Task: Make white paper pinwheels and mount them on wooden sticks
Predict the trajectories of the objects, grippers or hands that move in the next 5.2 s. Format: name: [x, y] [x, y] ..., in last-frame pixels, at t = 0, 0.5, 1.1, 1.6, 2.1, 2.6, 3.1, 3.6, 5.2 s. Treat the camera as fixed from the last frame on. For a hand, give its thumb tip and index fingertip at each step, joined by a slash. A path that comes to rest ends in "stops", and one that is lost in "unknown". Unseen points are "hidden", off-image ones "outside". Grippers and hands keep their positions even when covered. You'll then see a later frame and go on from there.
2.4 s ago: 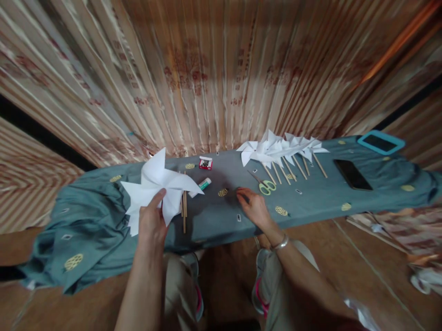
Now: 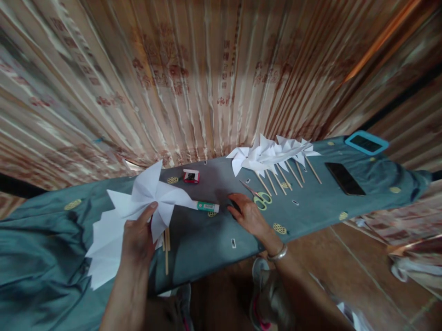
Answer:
white paper pinwheel: [153, 200] [144, 202] [139, 204] [134, 208] [134, 209] [154, 207] [180, 200] [190, 201] [195, 205]
left hand: [160, 204]/[158, 200] [151, 206]/[148, 203] [143, 207]/[141, 199] [136, 210]/[136, 205] [138, 211]/[136, 204] [158, 209]/[156, 202] [185, 202]/[180, 198] [194, 203]/[190, 199] [200, 207]/[194, 200]
right hand: [229, 207]/[225, 198] [213, 214]/[211, 204] [206, 201]/[203, 197] [190, 179]/[192, 179] [190, 176]/[191, 178] [226, 203]/[224, 205] [234, 204]/[228, 202] [231, 209]/[227, 212] [235, 208]/[232, 207]

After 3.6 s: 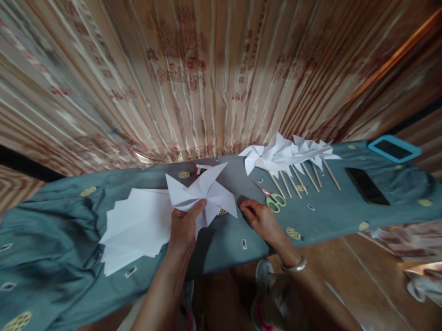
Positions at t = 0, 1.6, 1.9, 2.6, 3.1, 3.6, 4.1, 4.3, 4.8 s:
white paper pinwheel: [203, 197] [208, 201] [210, 202] [215, 205] [218, 205] [222, 206] [222, 207] [223, 208] [227, 211]
small metal thumbtack: hidden [247, 206] [246, 209] [225, 212] [230, 220] [232, 219] stops
right hand: [242, 208]/[238, 210] [248, 208]/[244, 205] [245, 214]/[244, 209] [227, 216]/[227, 213] [233, 220]/[228, 220] [235, 220]/[234, 225] [236, 218]/[237, 225] stops

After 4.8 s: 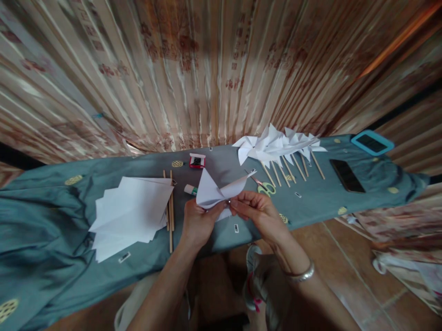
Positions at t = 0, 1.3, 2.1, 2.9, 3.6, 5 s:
left hand: [226, 202]/[226, 204] [226, 203]/[224, 205] [226, 202]/[223, 196] [226, 201]/[222, 195] [225, 200]/[219, 194] [225, 205]/[223, 199]
right hand: [230, 202]/[230, 209] [229, 203]/[231, 208] [228, 200]/[228, 205] [230, 199]/[226, 200] [231, 197]/[245, 171] [229, 203]/[236, 175]

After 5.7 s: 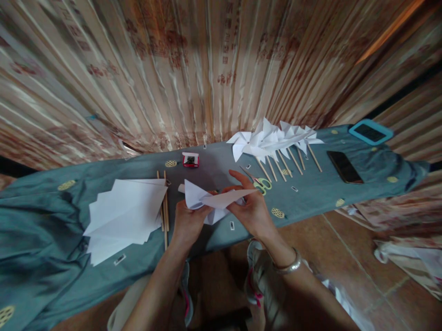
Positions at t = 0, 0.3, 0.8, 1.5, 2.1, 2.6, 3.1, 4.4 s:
left hand: [217, 201]/[214, 197] [218, 201]/[214, 197] [217, 199]/[213, 200] [216, 200]/[213, 201] [214, 200]/[212, 197] [217, 203]/[214, 198] [219, 202]/[215, 197] [225, 207]/[219, 201]
right hand: [221, 200]/[227, 172] [221, 202]/[227, 173] [220, 201]/[227, 173] [220, 201]/[225, 176] [220, 200]/[224, 177] [221, 200]/[225, 178] [224, 200]/[228, 178] [229, 205]/[230, 182]

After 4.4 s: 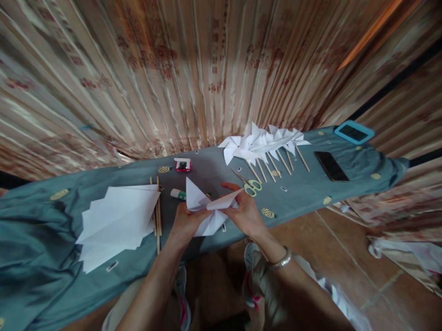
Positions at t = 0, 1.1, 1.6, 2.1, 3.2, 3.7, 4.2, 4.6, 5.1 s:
white paper pinwheel: [210, 206] [228, 198] [229, 194] [228, 194] [238, 201] [226, 221] [223, 224] [224, 225] [220, 229]
wooden stick: [160, 206] [159, 210] [162, 209] [159, 207] [209, 232] [213, 223] [217, 215] [219, 209] [219, 214]
left hand: [215, 209]/[210, 204] [158, 190]/[159, 183] [161, 183]/[157, 173] [161, 171]/[157, 169] [213, 199]/[210, 193] unknown
right hand: [219, 207]/[220, 185] [231, 197]/[234, 191] [232, 193]/[236, 190] [231, 193]/[234, 189] [241, 200]/[240, 192] [228, 221]/[229, 212] [227, 224]/[224, 221] [231, 225]/[225, 220] [229, 229]/[222, 220]

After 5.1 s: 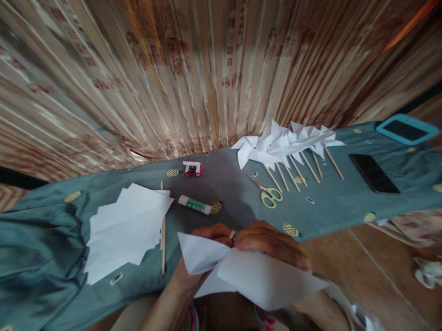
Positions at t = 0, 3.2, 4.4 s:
white paper pinwheel: [233, 258] [228, 228] [229, 231]
left hand: [231, 242]/[230, 243] [233, 228]/[227, 230] [235, 229]/[234, 226]
right hand: [246, 262]/[238, 252] [230, 229]/[233, 223] [231, 229]/[230, 224]

